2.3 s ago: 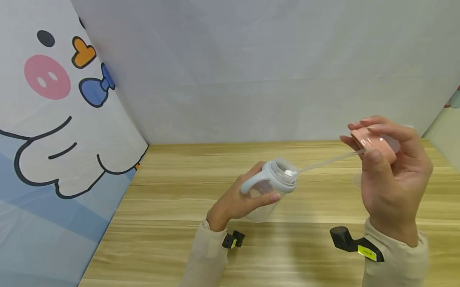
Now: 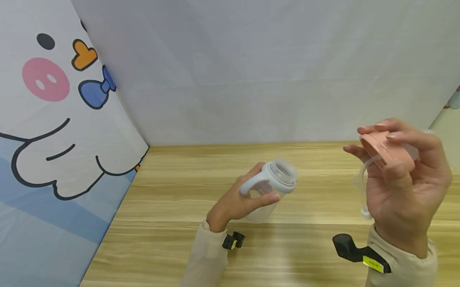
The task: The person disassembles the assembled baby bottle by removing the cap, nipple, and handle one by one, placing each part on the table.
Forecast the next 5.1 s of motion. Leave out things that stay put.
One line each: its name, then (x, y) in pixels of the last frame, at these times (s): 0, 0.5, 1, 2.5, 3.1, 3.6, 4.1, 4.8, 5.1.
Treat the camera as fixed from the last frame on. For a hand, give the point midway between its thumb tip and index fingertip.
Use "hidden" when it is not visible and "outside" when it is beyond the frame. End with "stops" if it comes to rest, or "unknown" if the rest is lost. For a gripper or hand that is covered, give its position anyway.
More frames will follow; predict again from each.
pink nipple ring with straw: (390, 151) (391, 152) (385, 149) (350, 141) (329, 149) (324, 153) (324, 155) (331, 159) (333, 162)
right hand: (373, 152) (372, 151) (370, 143) (329, 138) (310, 146) (305, 149) (305, 152) (310, 155) (313, 160)

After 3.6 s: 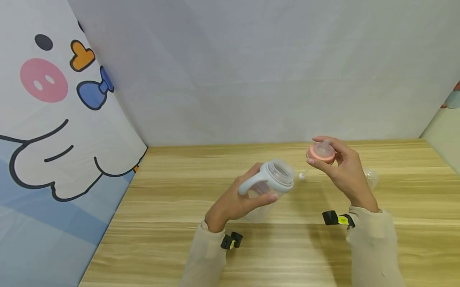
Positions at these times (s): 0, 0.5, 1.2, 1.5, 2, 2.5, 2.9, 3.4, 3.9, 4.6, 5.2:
pink nipple ring with straw: (321, 152) (321, 155) (328, 158) (330, 162) (322, 170) (321, 175) (320, 176) (319, 178) (318, 180) (319, 187) (319, 187)
right hand: (303, 149) (303, 151) (308, 155) (310, 159) (306, 169) (305, 173) (304, 174) (301, 175) (301, 174) (304, 159) (301, 152)

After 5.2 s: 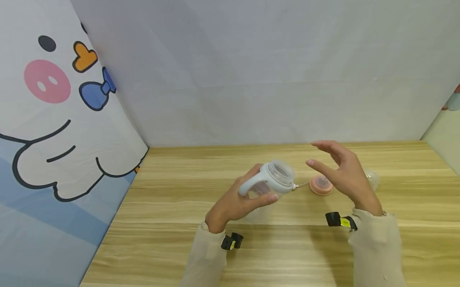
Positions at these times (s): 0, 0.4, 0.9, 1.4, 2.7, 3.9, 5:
pale blue bottle handle ring: (269, 179) (269, 179) (268, 179) (268, 178) (270, 176) (290, 156) (295, 157)
right hand: (302, 152) (291, 158) (273, 170) (264, 171) (262, 173) (279, 155) (281, 152)

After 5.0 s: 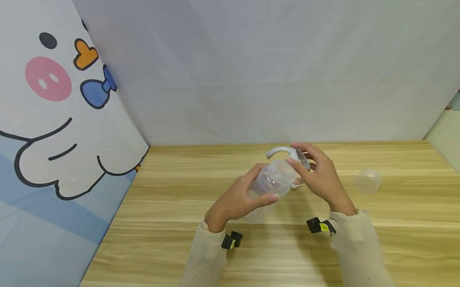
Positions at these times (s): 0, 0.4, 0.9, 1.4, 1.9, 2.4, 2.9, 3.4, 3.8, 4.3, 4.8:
pale blue bottle handle ring: (297, 157) (295, 160) (298, 164) (298, 168) (297, 174) (296, 175) (296, 176) stops
right hand: (283, 152) (282, 156) (285, 159) (284, 164) (284, 166) (284, 166) (283, 168) (283, 169) (284, 169) (288, 159) (290, 151)

